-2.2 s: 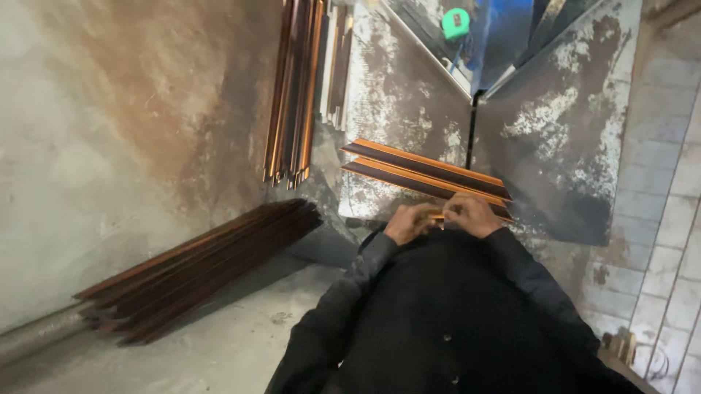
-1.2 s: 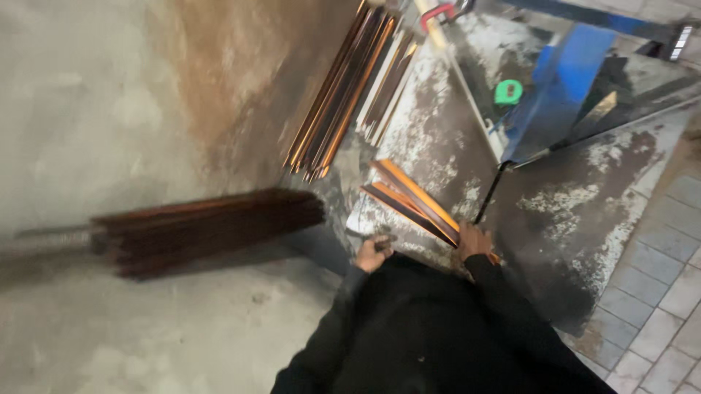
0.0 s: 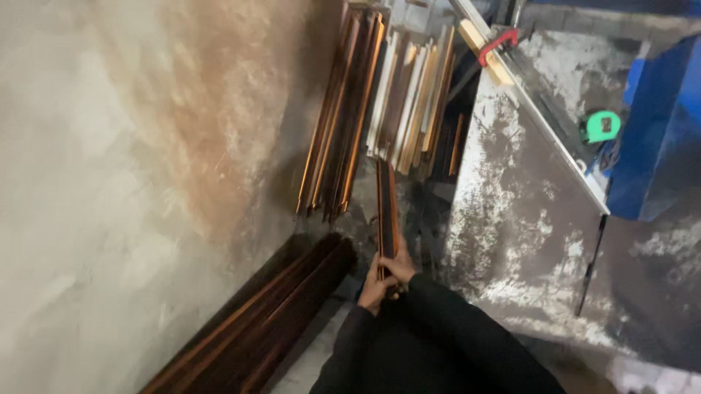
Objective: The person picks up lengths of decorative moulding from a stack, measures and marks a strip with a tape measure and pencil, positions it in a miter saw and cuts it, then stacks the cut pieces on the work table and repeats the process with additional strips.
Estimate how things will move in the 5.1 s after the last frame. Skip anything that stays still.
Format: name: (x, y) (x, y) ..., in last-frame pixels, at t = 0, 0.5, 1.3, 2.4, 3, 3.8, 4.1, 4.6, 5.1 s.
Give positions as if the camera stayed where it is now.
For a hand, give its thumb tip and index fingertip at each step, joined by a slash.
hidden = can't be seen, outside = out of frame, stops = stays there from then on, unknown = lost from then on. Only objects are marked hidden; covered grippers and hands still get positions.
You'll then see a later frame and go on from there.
pair of short mitred moulding pieces: (388, 221) (403, 184) (414, 141) (392, 195) (441, 120) (449, 105) stops
left hand: (394, 272)/(381, 250) (395, 257)/(398, 261) (384, 223)/(379, 211) (400, 220)/(406, 220) (445, 125)/(428, 122) (405, 245)/(399, 244) (342, 288)/(333, 283) (259, 393)/outside outside
right hand: (372, 253)/(390, 219) (380, 226)/(410, 197) (405, 222)/(429, 189) (401, 225)/(407, 202) (459, 197)/(462, 179) (469, 181)/(476, 176) (452, 191)/(451, 179) (539, 249)/(544, 236) (568, 321)/(568, 311)

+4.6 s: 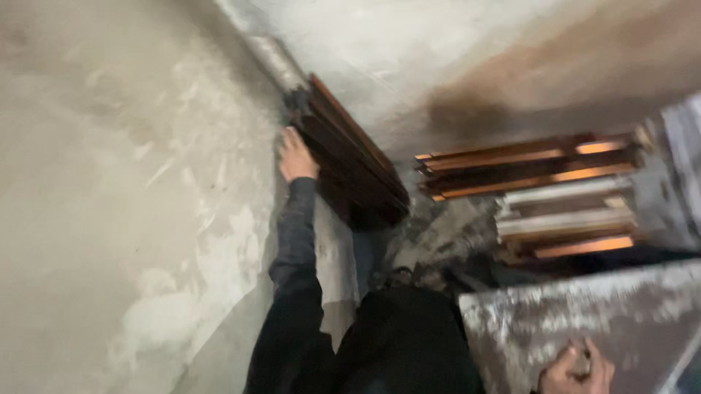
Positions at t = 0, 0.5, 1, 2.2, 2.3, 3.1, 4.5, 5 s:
long brown and orange moulding strip: (340, 181) (338, 191) (386, 220) (684, 390) outside outside outside outside
left hand: (308, 159)/(289, 126) (305, 141)/(300, 138) (377, 211)/(371, 193) (480, 365)/(496, 346) (495, 365)/(506, 354) outside outside outside
right hand: (576, 343)/(585, 345) (534, 387)/(548, 382) outside outside outside outside unknown

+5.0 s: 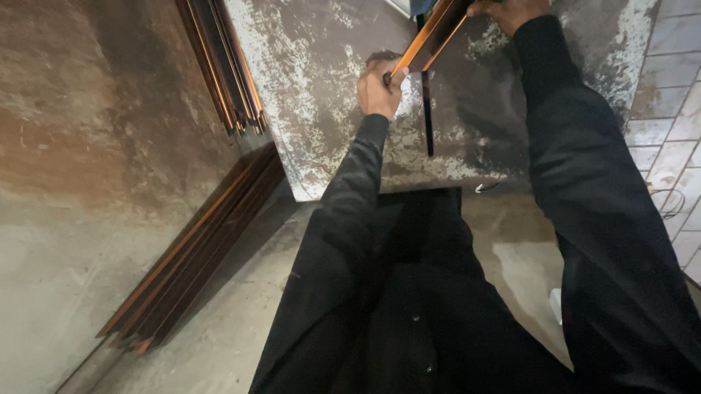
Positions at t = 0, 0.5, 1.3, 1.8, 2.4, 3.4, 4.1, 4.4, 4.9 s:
long brown and orange moulding strip: (444, 22) outside outside outside outside (481, 134) (437, 76) (440, 59) (426, 47)
left hand: (408, 62)/(400, 51) (393, 67)/(391, 61) (385, 9)/(384, 7) outside outside (329, 183)/(321, 162) outside outside outside

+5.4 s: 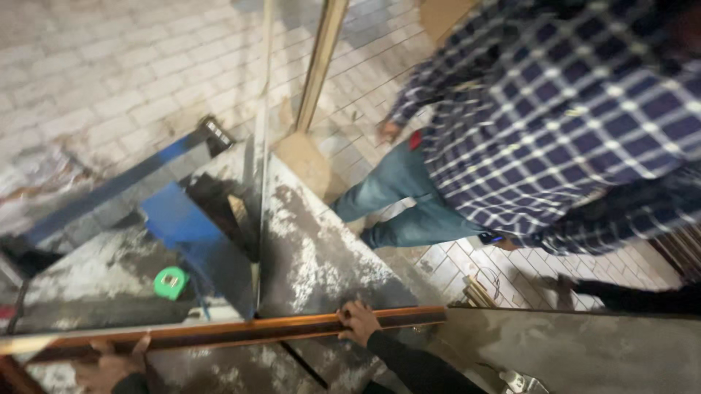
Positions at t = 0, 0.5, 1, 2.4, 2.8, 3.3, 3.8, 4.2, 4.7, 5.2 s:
long brown and orange moulding strip: (246, 333) (266, 336) (265, 335) (295, 335) (290, 335) (278, 336) (283, 335) (283, 333) (280, 336) (277, 340)
left hand: (161, 313)/(76, 321) (214, 306)/(142, 307) (216, 308)/(150, 310) (228, 332)/(161, 337) (232, 329)/(159, 331) (226, 329)/(157, 335) (228, 326)/(160, 327) (227, 327)/(161, 327) (234, 328)/(166, 331) (232, 330)/(165, 333)
right hand: (328, 337)/(329, 309) (342, 346)/(340, 313) (343, 345)/(340, 312) (342, 345)/(344, 321) (341, 345)/(346, 322) (340, 344)/(342, 319) (341, 345)/(339, 316) (340, 341)/(344, 319) (340, 346)/(340, 319) (339, 344)/(341, 314)

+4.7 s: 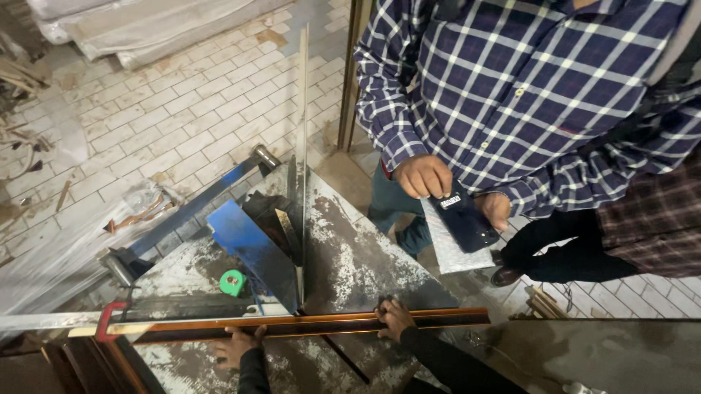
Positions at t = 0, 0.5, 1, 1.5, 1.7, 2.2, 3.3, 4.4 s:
long brown and orange moulding strip: (312, 325) (310, 329) (299, 328) (294, 328) (291, 328) (299, 328) (318, 326) (415, 341)
left hand: (272, 317)/(217, 318) (270, 318)/(216, 319) (267, 313)/(208, 312) (261, 319)/(202, 320) (264, 316)/(201, 320) (265, 315)/(208, 317) (263, 326)/(220, 327) (278, 354)/(231, 352)
right hand: (370, 337)/(369, 311) (369, 334)/(370, 306) (557, 212)/(441, 184) (516, 233)/(431, 196) (405, 282)/(521, 243) (353, 306)/(359, 266) (374, 331)/(371, 313) (412, 352)/(404, 321)

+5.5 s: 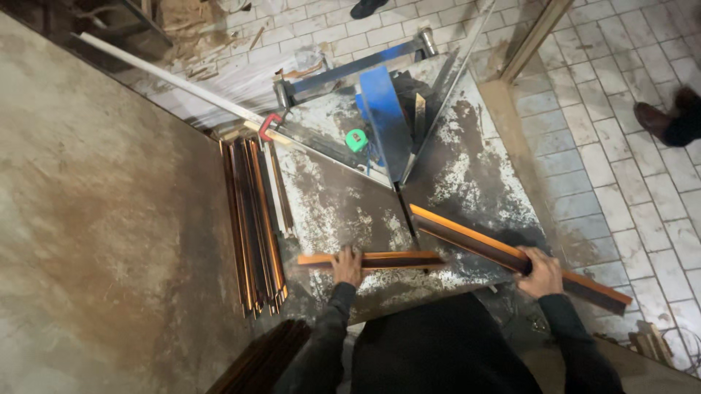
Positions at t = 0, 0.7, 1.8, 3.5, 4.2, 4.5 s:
long brown and orange moulding strip: (517, 259) (479, 233) (418, 151) (416, 170) (416, 162) (416, 162)
short mitred moulding piece: (372, 260) (413, 273) stops
left hand: (378, 266)/(361, 240) (402, 265)/(380, 239) (390, 203)/(385, 191) (397, 202)/(393, 195) (388, 203)/(385, 203) (386, 205)/(384, 204)
right hand: (512, 268)/(513, 238) (476, 240)/(471, 217) (411, 176)/(414, 142) (410, 176)/(419, 156) (411, 176)/(414, 142) (410, 178)/(413, 145)

